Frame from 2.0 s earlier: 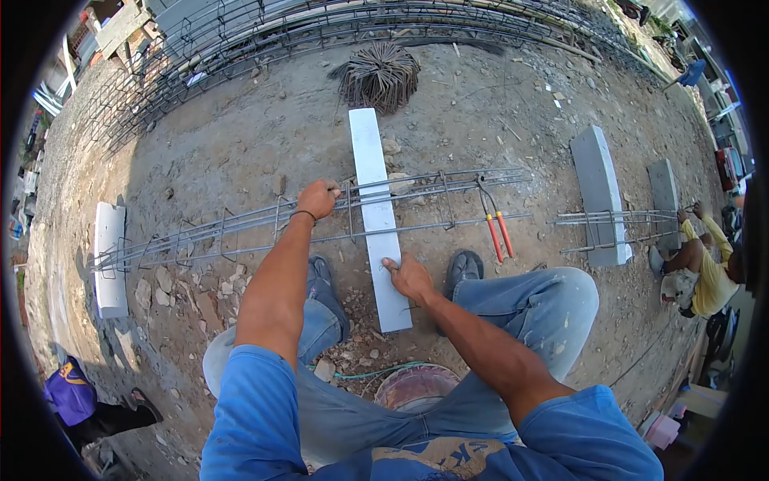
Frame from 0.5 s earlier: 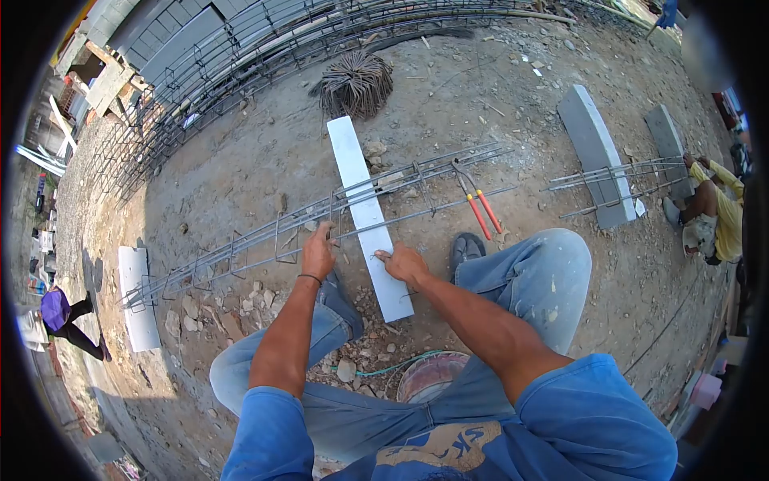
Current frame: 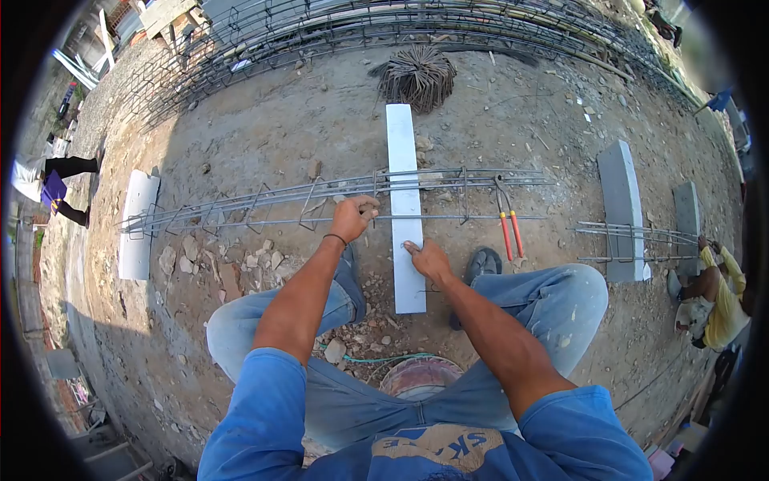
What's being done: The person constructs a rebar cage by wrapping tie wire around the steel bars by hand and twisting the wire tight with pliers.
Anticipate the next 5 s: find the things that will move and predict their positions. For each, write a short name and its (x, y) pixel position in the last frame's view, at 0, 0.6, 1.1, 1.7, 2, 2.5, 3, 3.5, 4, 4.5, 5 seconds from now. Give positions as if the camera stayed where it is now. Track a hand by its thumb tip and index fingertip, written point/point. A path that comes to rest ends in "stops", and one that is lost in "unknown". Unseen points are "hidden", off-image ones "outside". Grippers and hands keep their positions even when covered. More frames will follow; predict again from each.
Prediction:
length of thin tie wire: hidden hidden (405, 276) (400, 295) (398, 302) (361, 289) (368, 237) (371, 235) (375, 238) (383, 239) (382, 234)
left hand: (374, 214)/(375, 205) (379, 220)/(377, 209) (380, 217)/(379, 205) (380, 216)/(374, 204) (382, 216)/(372, 206) (382, 220)/(373, 207) (379, 216)/(359, 192) (381, 218)/(374, 218) stops
right hand: (405, 243)/(422, 249) (415, 255)/(430, 256) (394, 281)/(384, 291) (392, 281)/(390, 275) (392, 272)/(395, 263) (363, 271)/(357, 268) (368, 232)/(365, 232) (372, 228)/(369, 232) (374, 226)/(371, 231) (372, 200)/(376, 195) (378, 229)/(384, 224)

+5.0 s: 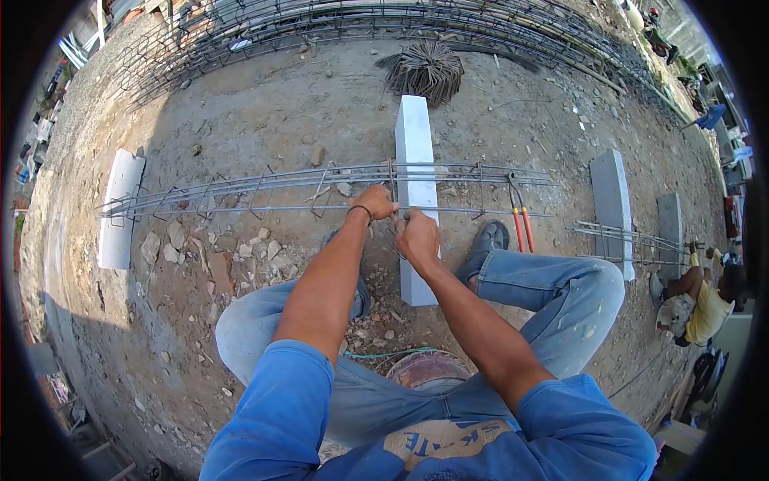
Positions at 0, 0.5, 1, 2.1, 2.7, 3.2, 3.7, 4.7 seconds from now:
right hand: (399, 219)/(405, 213) (403, 229)/(395, 230) (393, 197)/(395, 193) (407, 220)/(401, 217) (404, 213)/(408, 194) (402, 210)/(409, 192) (400, 197)/(398, 193) (394, 209)/(395, 206)

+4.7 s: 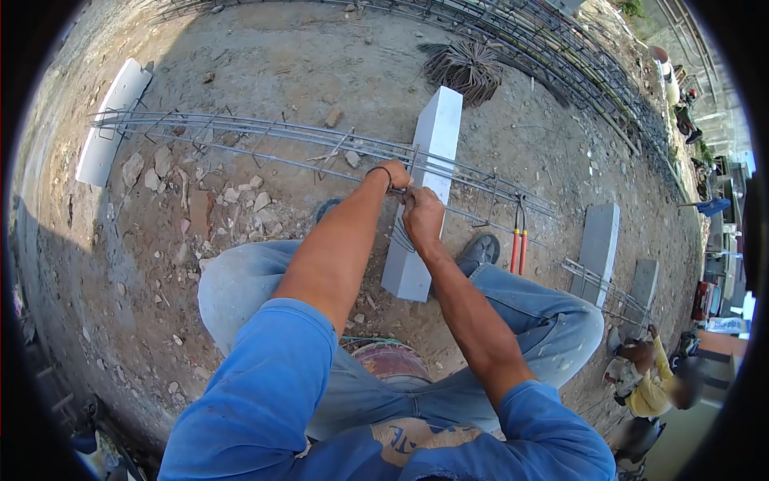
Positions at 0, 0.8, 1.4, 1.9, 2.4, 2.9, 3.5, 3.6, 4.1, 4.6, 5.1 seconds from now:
red-handled pliers: (520, 234) (520, 234) (520, 234) (520, 234) (520, 234) (520, 234) (520, 234) (520, 234) (520, 234) (526, 228) (405, 265)
length of thin tie wire: (401, 226) (411, 207) (406, 204) (407, 207) (437, 187) (408, 183) (425, 187) (431, 191) stops
left hand: (413, 183)/(397, 186) (411, 186)/(402, 190) (410, 187)/(401, 185) (403, 189)/(402, 205) (451, 164)/(439, 164) (399, 171)/(397, 175) (407, 195)/(405, 192) (408, 194)/(406, 192) (412, 194)/(409, 192) (415, 188)/(411, 192) (415, 187)/(410, 190)
right hand: (408, 196)/(409, 193) (415, 188)/(419, 185) (418, 198)/(417, 198) (417, 198)/(419, 206) (415, 199)/(419, 209) (419, 202)/(418, 210) (398, 202)/(399, 204) (401, 201)/(399, 199) (474, 240)/(479, 238) (516, 239)/(523, 231) (397, 262)/(389, 263)

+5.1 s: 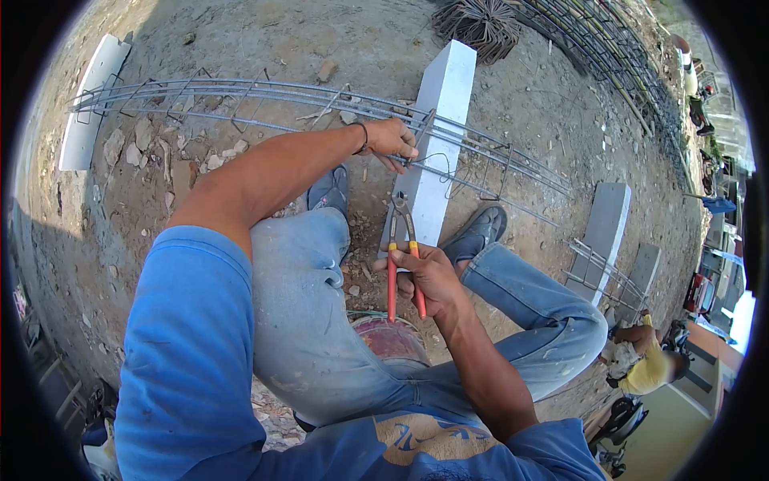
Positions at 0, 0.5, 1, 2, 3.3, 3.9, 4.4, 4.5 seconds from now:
red-handled pliers: (404, 253) (407, 219) (411, 216) (424, 216) (419, 217) (449, 201) (424, 216) (429, 214)
length of thin tie wire: (434, 164) (435, 165) (433, 161) (432, 168) (410, 162) stops
right hand: (395, 251)/(386, 248) (402, 226)/(392, 217) (407, 225)/(400, 219) (419, 224)/(429, 229) (429, 212)/(404, 231) (453, 214)/(467, 203) (424, 221)/(419, 243) (426, 231)/(439, 233)

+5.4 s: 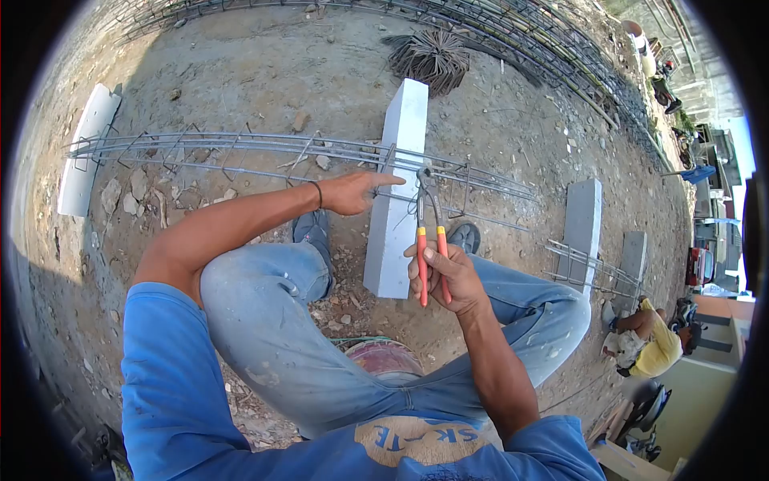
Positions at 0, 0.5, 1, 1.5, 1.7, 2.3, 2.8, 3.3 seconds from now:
red-handled pliers: (430, 236) (415, 238) (416, 245) (431, 234) (411, 245) (391, 260) (393, 261) (465, 327)
length of thin tie wire: (405, 201) (409, 214) (425, 224) (418, 197) (405, 185) (433, 183) (467, 133) (522, 230)
left hand: (378, 202)/(399, 184) (411, 225)/(411, 223) (429, 231)/(421, 232) (420, 191)/(409, 195) (397, 172)/(399, 183) (436, 190)/(437, 197) (471, 147)/(474, 152) (519, 221)/(519, 226)
right hand: (427, 251)/(409, 255) (423, 266)/(418, 260) (414, 271)/(414, 252) (430, 261)/(455, 227) (423, 272)/(443, 249) (403, 280)/(416, 258) (408, 279)/(420, 262) (590, 260)/(566, 244)

